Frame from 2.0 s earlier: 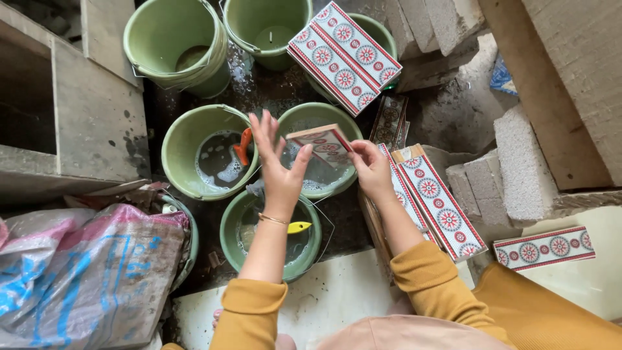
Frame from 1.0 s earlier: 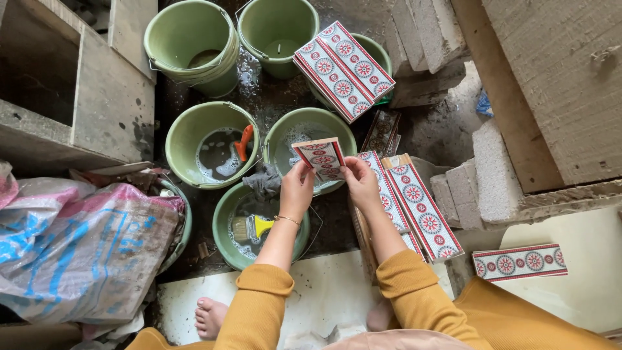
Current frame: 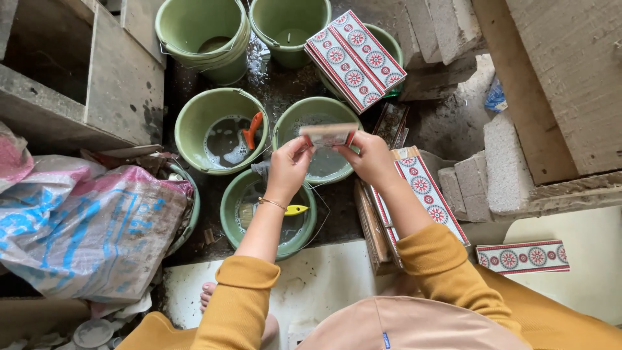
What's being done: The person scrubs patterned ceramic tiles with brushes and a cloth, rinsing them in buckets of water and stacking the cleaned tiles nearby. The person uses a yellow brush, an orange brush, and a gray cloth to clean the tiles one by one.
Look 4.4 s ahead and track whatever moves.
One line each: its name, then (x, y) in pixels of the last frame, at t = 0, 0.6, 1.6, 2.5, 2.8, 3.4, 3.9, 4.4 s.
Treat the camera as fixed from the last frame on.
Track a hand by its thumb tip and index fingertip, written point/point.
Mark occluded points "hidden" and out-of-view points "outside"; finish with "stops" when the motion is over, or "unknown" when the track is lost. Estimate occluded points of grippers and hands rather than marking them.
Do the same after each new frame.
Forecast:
red and white patterned tile: (328, 136) (322, 137) (359, 49) (371, 51) stops
red and white patterned tile: (430, 197) (430, 197) (430, 197) (430, 197) (430, 197) (437, 211) (432, 203) (342, 155)
left hand: (312, 151)/(313, 140) (327, 156)/(322, 147) (339, 138)/(336, 122) (350, 110)/(339, 88) (356, 108)/(343, 84) (384, 193)/(388, 173) (385, 204)/(389, 186) (293, 121)/(322, 136)
right hand: (334, 147)/(341, 143) (329, 155)/(333, 149) (355, 89)/(356, 63) (343, 87)/(348, 55) (374, 72)/(382, 54) (395, 161)/(408, 143) (398, 162)/(419, 152) (313, 164)/(306, 112)

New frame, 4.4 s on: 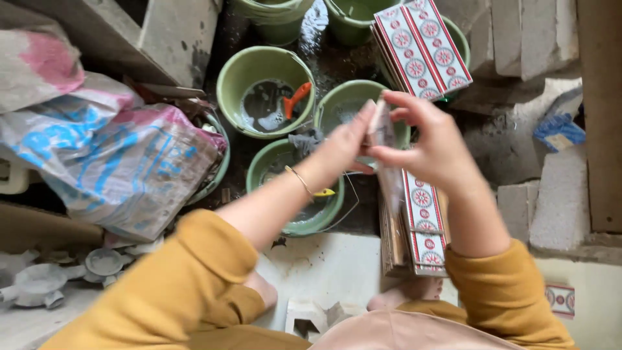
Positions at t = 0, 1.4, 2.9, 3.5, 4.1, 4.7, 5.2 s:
red and white patterned tile: (384, 151) (280, 82) (282, 85) (286, 88) (291, 85) stops
orange-handled brush: (294, 101) (269, 103) (268, 40) (249, 44) (244, 74) (251, 106) (238, 84)
left hand: (373, 103)/(386, 127) (218, 88)/(226, 87) (234, 104)/(219, 93) (241, 106)/(228, 98) (245, 110)/(234, 100) (209, 94)/(231, 98) (214, 99)/(235, 103)
right hand: (376, 154)/(386, 97) (290, 110)/(284, 97) (275, 60)/(270, 55) (259, 61)/(254, 59) (254, 67)/(250, 67) (261, 112)/(255, 108) (260, 65)/(257, 64)

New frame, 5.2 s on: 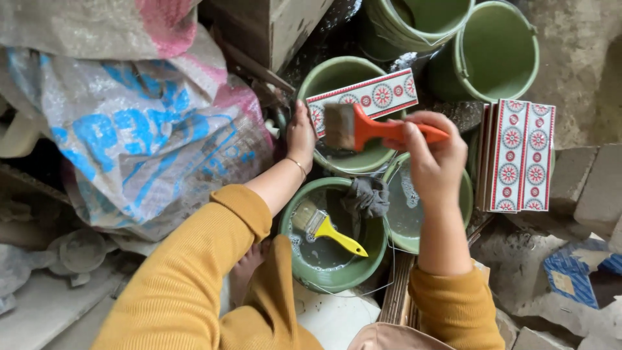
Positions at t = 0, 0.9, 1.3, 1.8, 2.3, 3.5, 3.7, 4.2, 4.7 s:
orange-handled brush: (367, 128) (419, 98) (424, 92) (409, 92) (359, 117) (401, 92) (418, 88) (399, 134) (347, 150)
left hand: (299, 100)/(312, 109) (330, 127)/(321, 113) (329, 127)/(317, 111) (328, 125)/(316, 110) (328, 123)/(315, 108) (325, 124)/(314, 108) (325, 123)/(312, 107) (327, 122)/(312, 106) (320, 121)/(312, 107)
right hand: (410, 125)/(405, 120) (449, 104)/(451, 100) (424, 116)/(428, 107) (400, 111)/(406, 103) (348, 136)/(350, 127) (405, 107)/(403, 97) (420, 111)/(423, 101) (411, 145)/(410, 138) (358, 162)/(355, 154)

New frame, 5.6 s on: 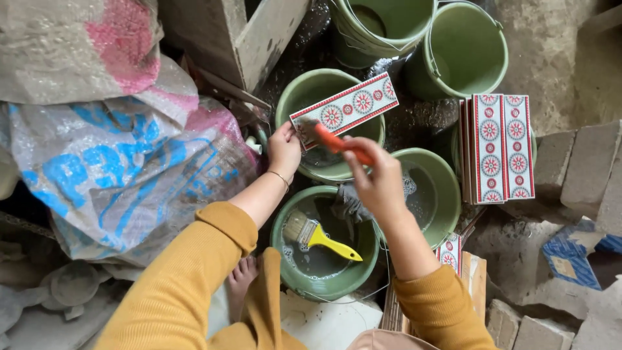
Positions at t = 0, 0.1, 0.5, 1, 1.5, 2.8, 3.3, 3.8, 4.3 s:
orange-handled brush: (330, 140) (340, 126) (358, 122) (388, 155) (341, 143) (387, 91) (358, 106) (365, 110) (341, 147)
left hand: (301, 130)/(296, 117) (302, 130)/(295, 117) (306, 129)/(297, 119) (307, 131)/(320, 124) (310, 151)/(316, 144) (310, 157)/(312, 103) (311, 161)/(308, 109) (313, 162)/(309, 111) (313, 163)/(302, 111)
right hand: (344, 153)/(342, 146) (358, 139)/(357, 131) (371, 139)/(368, 130) (413, 165)/(412, 158) (344, 158)/(342, 147) (394, 114)/(396, 110) (356, 137)/(357, 131) (360, 135)/(362, 129) (356, 172)/(354, 165)

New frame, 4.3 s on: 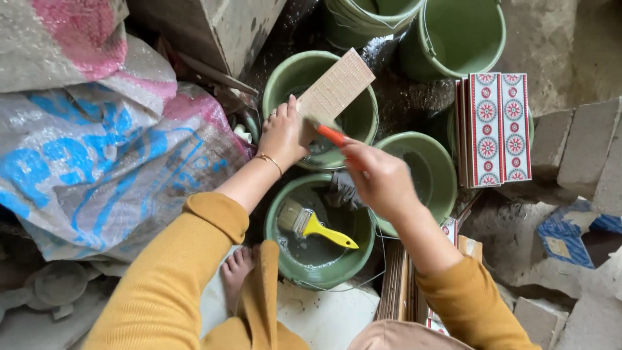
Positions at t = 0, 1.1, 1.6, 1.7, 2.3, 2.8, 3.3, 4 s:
orange-handled brush: (330, 134) (356, 135) (348, 97) (367, 84) (330, 95) (334, 99) (355, 80) (390, 97)
left hand: (304, 152)/(291, 98) (304, 151)/(291, 98) (304, 150)/(291, 98) (304, 149)/(291, 98) (305, 152)/(292, 98) (303, 147)/(291, 98) (304, 151)/(291, 99) (323, 136)/(297, 105)
right hand: (347, 159)/(344, 152) (387, 135)/(386, 122) (349, 110)/(350, 103) (368, 95)/(368, 91) (333, 109)/(331, 103) (338, 124)/(333, 122) (352, 101)/(349, 96) (390, 106)/(390, 102)

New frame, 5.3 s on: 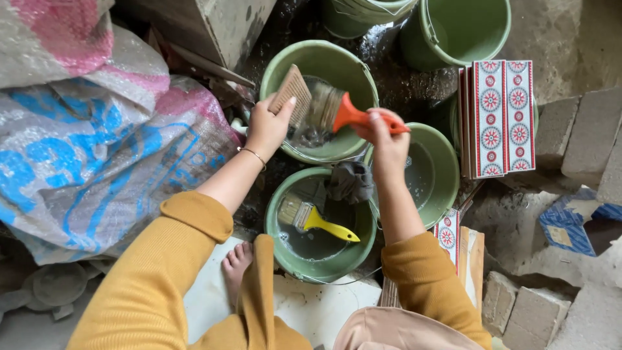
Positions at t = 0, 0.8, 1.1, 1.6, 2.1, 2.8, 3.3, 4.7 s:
red and white patterned tile: (293, 97) (312, 75) (315, 89) (319, 93) (324, 91) (316, 86) (307, 90) (300, 86)
orange-handled brush: (350, 114) (373, 111) (358, 121) (398, 109) (360, 107) (378, 108) (360, 123) (345, 121)
left hand: (294, 100)/(291, 95) (291, 72)/(286, 76) (287, 88)/(292, 92) (294, 91)/(294, 94) (302, 90)/(296, 91) (300, 85)/(288, 82) (301, 93)/(300, 89) (298, 85)/(294, 85)
right hand: (372, 114)/(372, 110) (396, 121)/(399, 118) (381, 130)/(384, 129) (425, 107)/(428, 108) (389, 104)/(392, 106) (403, 110)/(405, 109) (372, 121)/(370, 119) (342, 131)/(343, 127)

